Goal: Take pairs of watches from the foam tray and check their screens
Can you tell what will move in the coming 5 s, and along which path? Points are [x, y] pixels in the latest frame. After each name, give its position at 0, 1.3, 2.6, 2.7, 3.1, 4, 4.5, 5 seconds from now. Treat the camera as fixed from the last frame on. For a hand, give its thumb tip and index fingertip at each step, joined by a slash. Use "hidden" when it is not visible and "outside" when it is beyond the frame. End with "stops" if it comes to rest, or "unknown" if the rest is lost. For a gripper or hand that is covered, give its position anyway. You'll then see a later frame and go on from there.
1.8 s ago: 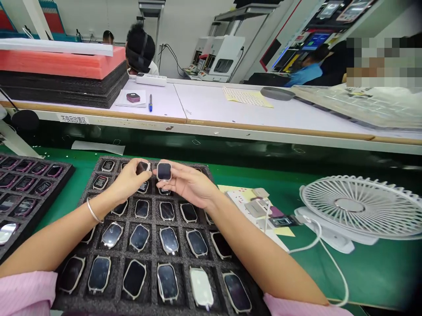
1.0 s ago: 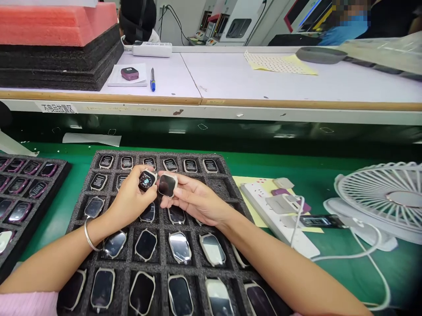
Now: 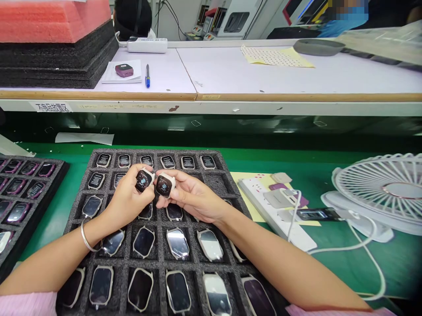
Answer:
silver smartwatch: [164, 185] [166, 186] [172, 179] [172, 177] [171, 179] [167, 180] [167, 181] [166, 183]
left hand: [152, 186]/[152, 171] [152, 186]/[152, 171] [149, 166]/[150, 164] [150, 168]/[149, 165] [154, 177]/[149, 169] [153, 182]/[145, 167] [150, 183]/[145, 167] [154, 185]/[148, 170]
right hand: [170, 192]/[158, 175] [172, 195]/[159, 176] [173, 176]/[167, 167] [172, 178]/[166, 167] [170, 185]/[166, 168] [172, 185]/[161, 167] [172, 186]/[161, 168] [172, 189]/[160, 170]

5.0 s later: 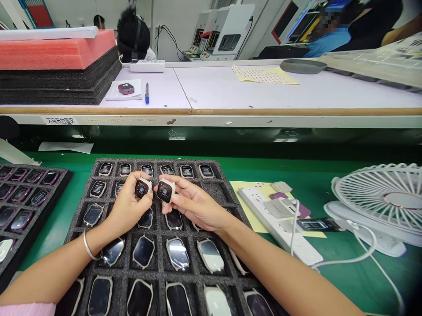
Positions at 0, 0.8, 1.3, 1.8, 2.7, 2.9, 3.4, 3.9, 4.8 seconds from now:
silver smartwatch: [142, 188] [141, 188] [142, 189] [142, 189] [144, 190] [144, 190] [144, 190] [144, 191] [153, 188]

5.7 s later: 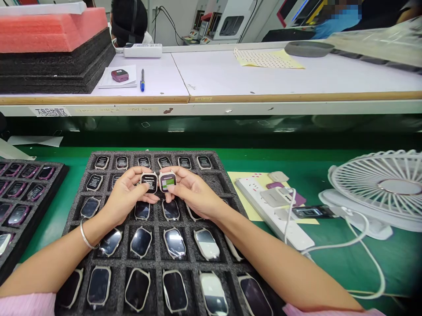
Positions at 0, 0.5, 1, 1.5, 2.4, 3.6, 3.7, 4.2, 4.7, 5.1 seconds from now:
silver smartwatch: [149, 183] [151, 183] [152, 185] [150, 185] [149, 182] [130, 193] [136, 179] [146, 178] stops
silver smartwatch: [167, 182] [168, 181] [170, 182] [169, 183] [168, 181] [190, 227] [195, 237] [169, 177] stops
left hand: [153, 184]/[149, 174] [156, 188]/[151, 173] [152, 185]/[152, 175] [153, 183]/[151, 175] [154, 187]/[152, 171] [144, 217]/[141, 168] [151, 197]/[143, 162] [152, 188]/[146, 169] [147, 180]/[146, 163] [149, 181]/[147, 162]

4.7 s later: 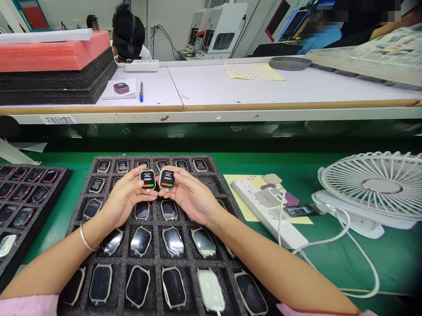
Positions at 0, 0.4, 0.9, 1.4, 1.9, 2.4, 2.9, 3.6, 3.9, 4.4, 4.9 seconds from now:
silver smartwatch: [147, 179] [147, 179] [147, 180] [147, 179] [148, 180] [147, 179] [146, 180] [152, 184] [151, 182] [150, 171] [144, 89]
silver smartwatch: [167, 179] [167, 179] [167, 178] [168, 178] [168, 178] [167, 178] [167, 179] [171, 181] [170, 179] [168, 171] [180, 80]
left hand: [147, 180]/[146, 166] [148, 181]/[147, 165] [150, 187]/[147, 166] [151, 187]/[147, 167] [154, 188]/[148, 168] [153, 189]/[148, 168] [155, 188]/[148, 168] [152, 186]/[152, 172] [150, 189]/[152, 171] [149, 179]/[151, 157] [157, 107]/[146, 54]
right hand: [170, 172]/[165, 169] [170, 177]/[164, 169] [167, 187]/[165, 168] [168, 187]/[165, 168] [168, 189]/[164, 167] [167, 188]/[164, 167] [165, 187]/[163, 168] [165, 185]/[166, 172] [165, 189]/[165, 170] [175, 159]/[165, 158] [176, 98]/[174, 59]

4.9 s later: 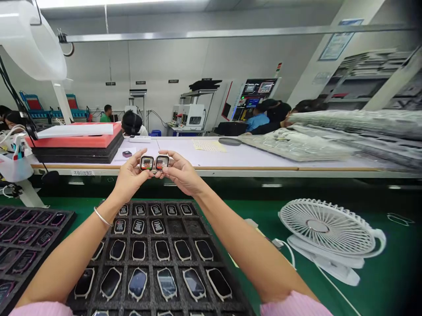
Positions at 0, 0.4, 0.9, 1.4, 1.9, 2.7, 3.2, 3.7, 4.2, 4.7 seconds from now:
silver smartwatch: [146, 163] [148, 140] [150, 133] [148, 183] [147, 196] [146, 204] [145, 210] [145, 209] [147, 210] [164, 212]
silver smartwatch: [162, 162] [165, 138] [168, 133] [164, 183] [162, 196] [160, 204] [159, 210] [160, 208] [161, 210] [181, 207]
left hand: [152, 172]/[148, 149] [155, 149]/[149, 124] [157, 143]/[152, 117] [154, 193]/[151, 169] [153, 202]/[150, 185] [148, 207]/[145, 191] [143, 205]/[145, 200] [144, 204]/[146, 199] [147, 208]/[147, 200] [170, 221]/[167, 206]
right hand: [161, 170]/[159, 153] [163, 149]/[162, 129] [167, 142]/[166, 121] [165, 193]/[160, 174] [162, 199]/[157, 186] [161, 211]/[157, 195] [160, 203]/[156, 201] [159, 209]/[157, 202] [157, 211]/[157, 203] [182, 216]/[178, 198]

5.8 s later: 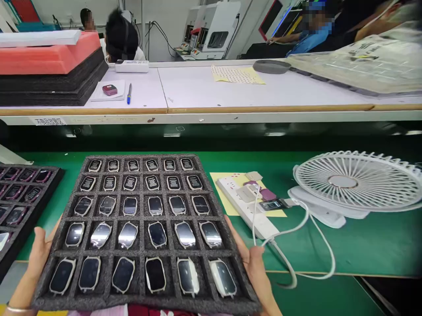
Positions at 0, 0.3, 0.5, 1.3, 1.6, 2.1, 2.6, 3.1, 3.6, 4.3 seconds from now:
black foam tray of silver watches: [143, 219] [147, 197] stops
silver smartwatch: [83, 205] [83, 205] [83, 205] [97, 170] [136, 169] [132, 173] stops
silver smartwatch: [107, 205] [107, 205] [107, 205] [119, 182] [148, 169] [145, 175] stops
left hand: [44, 220]/[71, 211] [58, 198]/[86, 189] [71, 200]/[84, 187] [107, 178]/[101, 167] [145, 174]/[146, 164] [138, 178]/[139, 166] stops
right hand: [254, 243]/[224, 216] [244, 209]/[215, 192] [230, 197]/[215, 184] [118, 185]/[118, 181] [142, 169]/[143, 164] [149, 179]/[142, 166] [150, 181]/[141, 167] stops

